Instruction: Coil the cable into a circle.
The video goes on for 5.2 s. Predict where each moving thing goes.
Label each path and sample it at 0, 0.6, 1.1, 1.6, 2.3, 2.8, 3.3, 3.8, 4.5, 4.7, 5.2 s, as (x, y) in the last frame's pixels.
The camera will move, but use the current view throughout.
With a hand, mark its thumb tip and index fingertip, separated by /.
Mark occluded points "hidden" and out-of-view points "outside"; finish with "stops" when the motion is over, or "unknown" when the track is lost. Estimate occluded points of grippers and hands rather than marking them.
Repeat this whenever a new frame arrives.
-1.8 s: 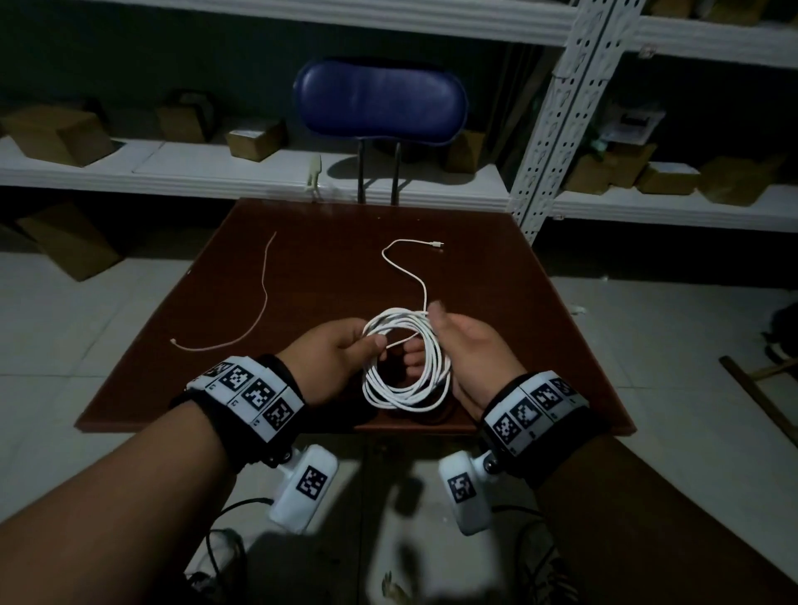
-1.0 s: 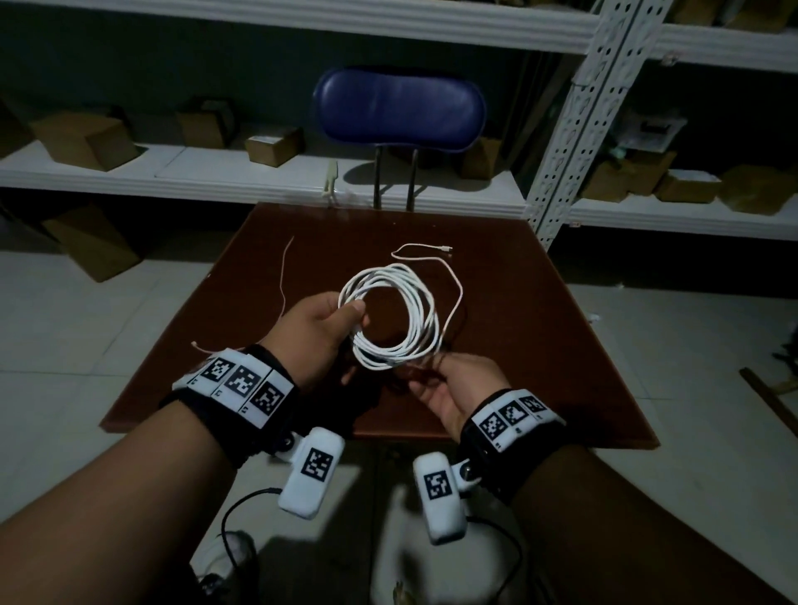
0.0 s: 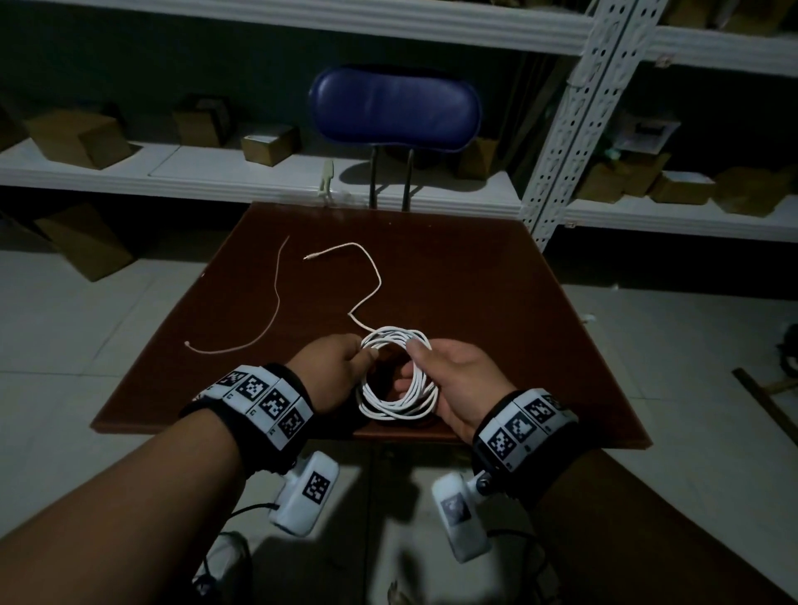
white cable: (398, 373) (402, 382) (404, 374) (406, 360) (405, 343) (402, 362) (407, 370) (406, 374) (400, 388) (400, 383) (402, 370)
left hand: (377, 348)/(365, 369) (397, 378)/(377, 357) (388, 356)/(369, 375) (392, 334)/(385, 356) (381, 317)/(376, 349) (383, 334)/(378, 361) (394, 347)/(389, 371) (394, 348)/(391, 373) (383, 378)/(395, 340) (393, 367)/(380, 358) (392, 349)/(391, 358)
right hand: (412, 342)/(399, 352) (413, 352)/(395, 361) (419, 341)/(397, 349) (421, 330)/(405, 339) (419, 344)/(403, 347) (442, 312)/(402, 358) (404, 346)/(406, 375) (413, 352)/(409, 374) (403, 360)/(406, 389) (407, 355)/(408, 382) (406, 343)/(405, 366)

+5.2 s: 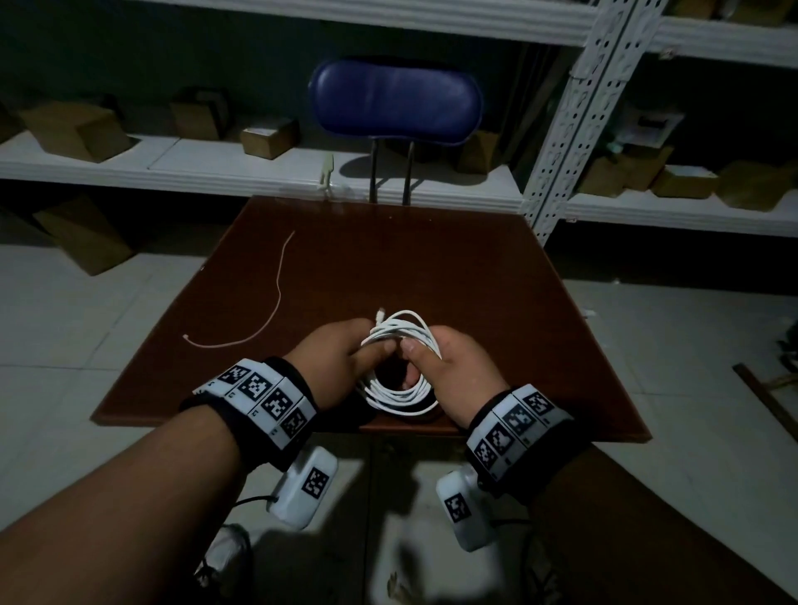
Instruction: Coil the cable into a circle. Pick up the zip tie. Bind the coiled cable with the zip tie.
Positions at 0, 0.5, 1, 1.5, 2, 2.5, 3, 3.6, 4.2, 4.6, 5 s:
white cable: (401, 363) (400, 358) (399, 321) (401, 366) (399, 384) (401, 378) (383, 375) (352, 365) (358, 362) (384, 359) (400, 352)
white zip tie: (276, 309) (276, 309) (276, 309) (276, 309) (276, 309) (276, 309) (276, 309) (270, 306) (271, 307) (306, 285) (335, 277)
left hand: (391, 342)/(391, 351) (392, 328)/(401, 337) (378, 293)/(384, 310) (392, 335)/(390, 356) (402, 350)/(403, 368) (394, 326)/(405, 356) (374, 329)/(378, 360) (240, 321)/(235, 318) (265, 335)/(252, 332) (315, 298)/(318, 295) (354, 324)/(349, 319)
right hand: (406, 336)/(404, 359) (407, 330)/(401, 343) (441, 320)/(387, 380) (428, 330)/(406, 346) (406, 330)/(397, 375) (416, 327)/(406, 364) (393, 332)/(386, 362) (371, 326)/(363, 354) (377, 323)/(369, 350) (407, 321)/(394, 349) (422, 316)/(406, 342)

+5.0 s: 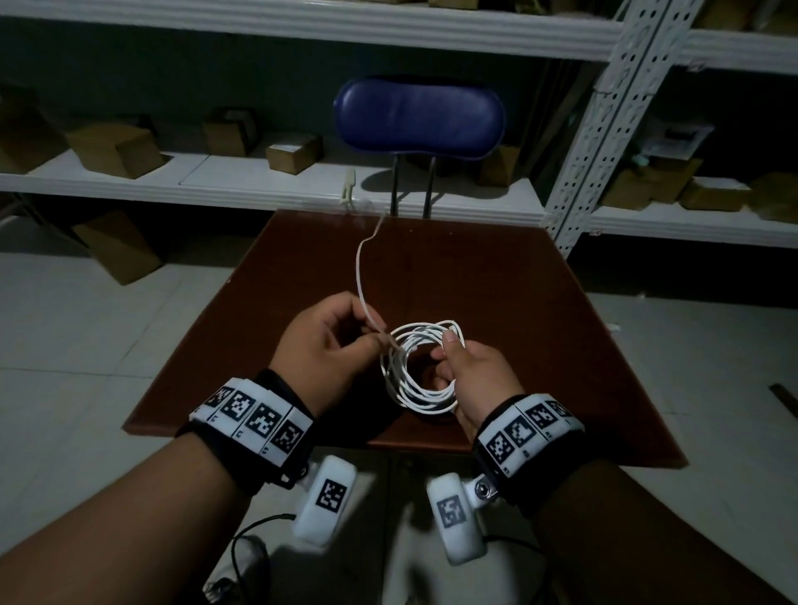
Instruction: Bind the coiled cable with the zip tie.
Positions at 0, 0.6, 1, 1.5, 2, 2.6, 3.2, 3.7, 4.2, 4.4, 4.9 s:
white cable: (424, 368) (409, 375) (412, 380) (411, 384) (413, 382) (423, 382) (414, 388) (410, 396) (407, 400) (408, 402) (407, 409)
white zip tie: (362, 293) (334, 265) (387, 313) (364, 313) (367, 329) (355, 354) (366, 431) (374, 437) (373, 441) (374, 444) (377, 456)
left hand: (380, 340)/(376, 336) (395, 371)/(392, 358) (388, 343)/(386, 343) (379, 348)/(378, 341) (387, 356)/(384, 352) (244, 241)/(302, 276) (384, 322)/(379, 334) (391, 317)/(380, 336) (391, 313)/(380, 334) (395, 319)/(384, 306) (389, 332)/(398, 304)
right hand: (446, 332)/(430, 358) (426, 336)/(405, 358) (424, 340)/(407, 357) (422, 345)/(409, 358) (423, 339)/(409, 350) (439, 340)/(428, 353) (421, 351)/(416, 364) (413, 359)/(410, 365) (407, 364)/(407, 371) (407, 367)/(408, 368) (403, 376)/(403, 373)

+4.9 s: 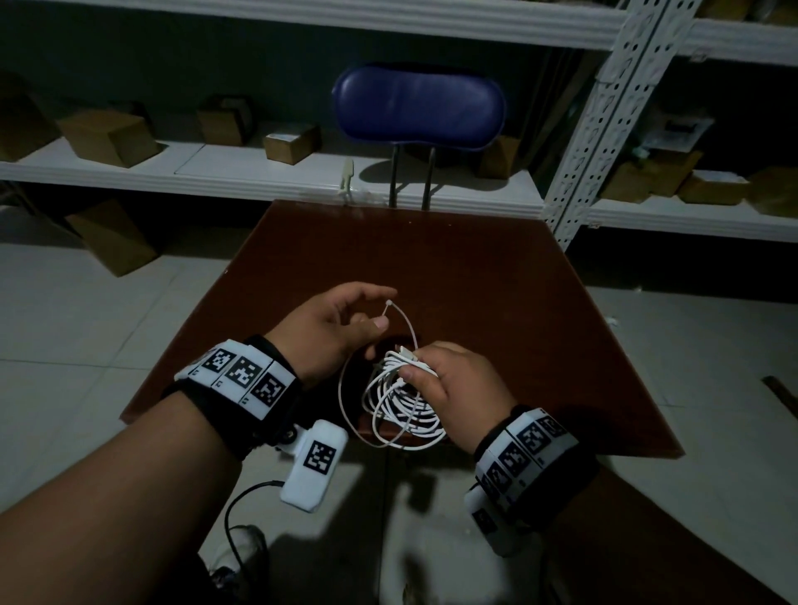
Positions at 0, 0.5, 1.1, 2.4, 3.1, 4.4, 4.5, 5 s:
white cable: (407, 399) (406, 400) (407, 403) (406, 404) (414, 393) (419, 386) (418, 383) (416, 375)
white zip tie: (377, 445) (378, 454) (391, 463) (394, 452) (404, 358) (406, 349) (402, 342) (401, 318)
left hand: (389, 322)/(398, 294) (378, 321)/(388, 308) (383, 325)/(393, 318) (389, 326)/(389, 318) (381, 289)/(384, 287) (406, 311)/(399, 296) (409, 298)/(400, 300) (407, 356)/(408, 323)
right hand: (403, 366)/(403, 363) (401, 366)/(403, 363) (402, 368)/(404, 371) (402, 366)/(403, 370) (419, 352)/(427, 363) (432, 346)/(431, 356) (432, 342)/(430, 357) (434, 333)/(425, 354)

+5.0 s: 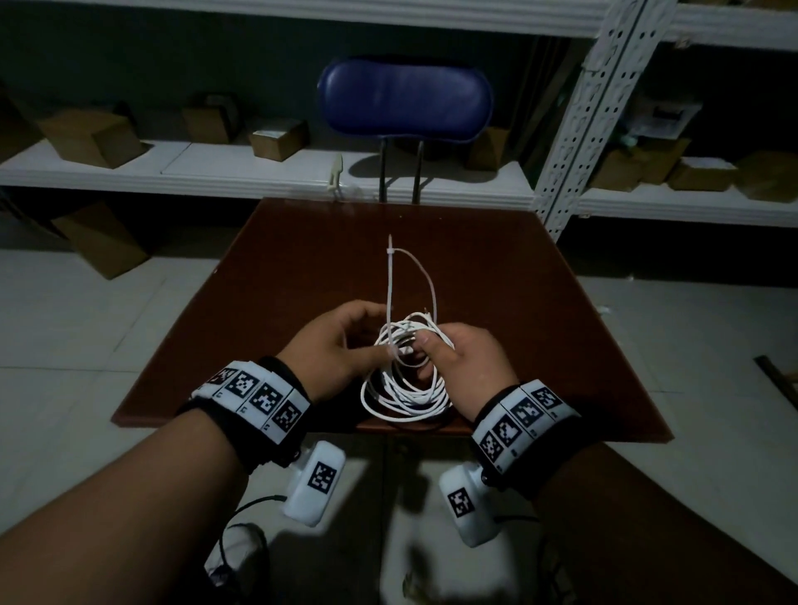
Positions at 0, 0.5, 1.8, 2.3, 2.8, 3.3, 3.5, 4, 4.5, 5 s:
white cable: (407, 368) (415, 365) (406, 388) (404, 401) (408, 412) (411, 410) (411, 412) (412, 408) (414, 408) (418, 410)
white zip tie: (390, 312) (394, 307) (381, 322) (375, 337) (421, 355) (407, 345) (396, 354) (432, 348) (447, 337) (457, 340)
left hand: (397, 349)/(397, 316) (382, 353)/(380, 354) (389, 363)/(416, 300) (396, 370)/(407, 357) (395, 375)/(405, 370) (399, 374)/(399, 376) (385, 369)/(389, 369) (403, 376)/(407, 375) (402, 372)/(409, 371) (399, 375)/(398, 367)
right hand: (423, 326)/(415, 347) (430, 324)/(419, 344) (409, 344)/(404, 377) (407, 359)/(407, 380) (419, 366)/(417, 376) (426, 320)/(430, 324) (380, 358)/(387, 345) (441, 307)/(441, 309) (471, 293)/(469, 297) (483, 287)/(479, 291)

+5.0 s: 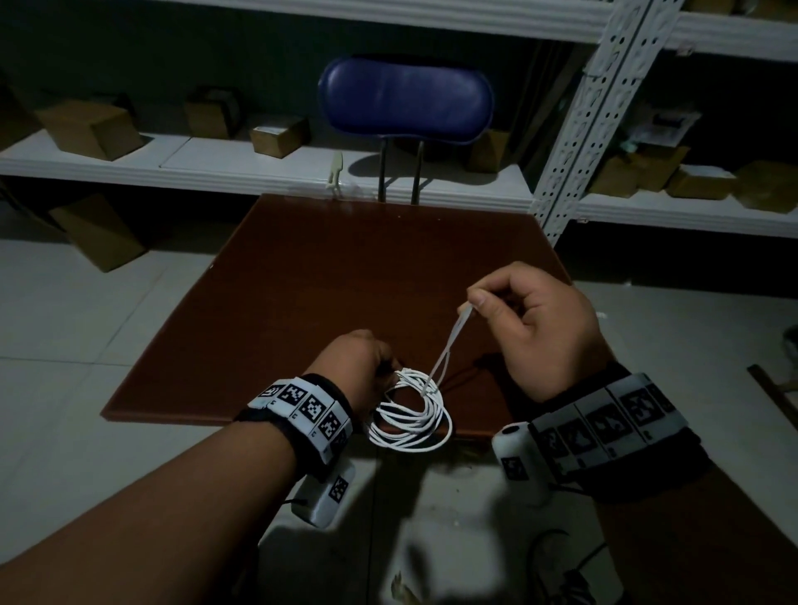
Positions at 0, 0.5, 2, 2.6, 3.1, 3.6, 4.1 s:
white zip tie: (450, 342) (435, 338) (422, 351) (425, 346) (425, 351) (425, 352) (463, 317)
left hand: (392, 375)/(392, 367) (397, 377)/(398, 372) (412, 394)/(411, 325) (409, 385)/(422, 349) (424, 376)/(427, 365) (417, 373)/(416, 375) (420, 379)/(415, 380)
right hand: (477, 289)/(473, 293) (455, 293)/(451, 299) (418, 366)/(420, 371) (421, 360)/(420, 368) (424, 361)/(429, 366) (435, 334)/(435, 342) (511, 259)/(510, 262)

